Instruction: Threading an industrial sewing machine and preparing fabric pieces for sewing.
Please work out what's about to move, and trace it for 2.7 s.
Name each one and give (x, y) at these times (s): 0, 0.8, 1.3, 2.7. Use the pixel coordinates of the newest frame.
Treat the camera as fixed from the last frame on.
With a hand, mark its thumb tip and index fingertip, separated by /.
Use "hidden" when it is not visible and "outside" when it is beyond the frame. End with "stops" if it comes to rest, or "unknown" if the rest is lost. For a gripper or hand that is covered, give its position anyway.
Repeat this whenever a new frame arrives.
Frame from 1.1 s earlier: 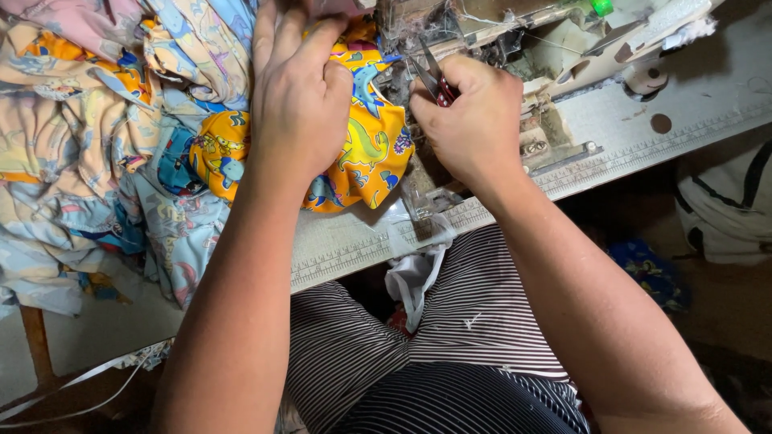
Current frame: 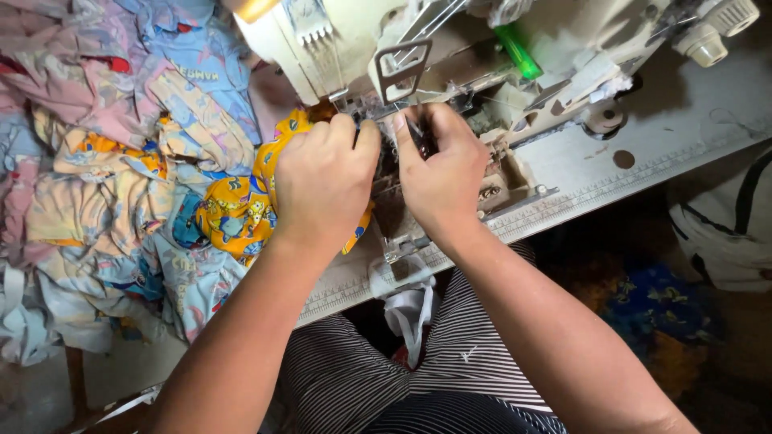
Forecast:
yellow cartoon-print fabric: (280, 181) (314, 193) (276, 170) (269, 184)
red-handled thread snips: (421, 135) (400, 136) stops
left hand: (363, 136)/(366, 131) (324, 136)/(307, 170) (335, 195)/(324, 175) (333, 202)/(328, 174)
right hand: (401, 113)/(408, 123) (382, 130)/(393, 144) (377, 137)/(381, 147) (390, 148)/(389, 153)

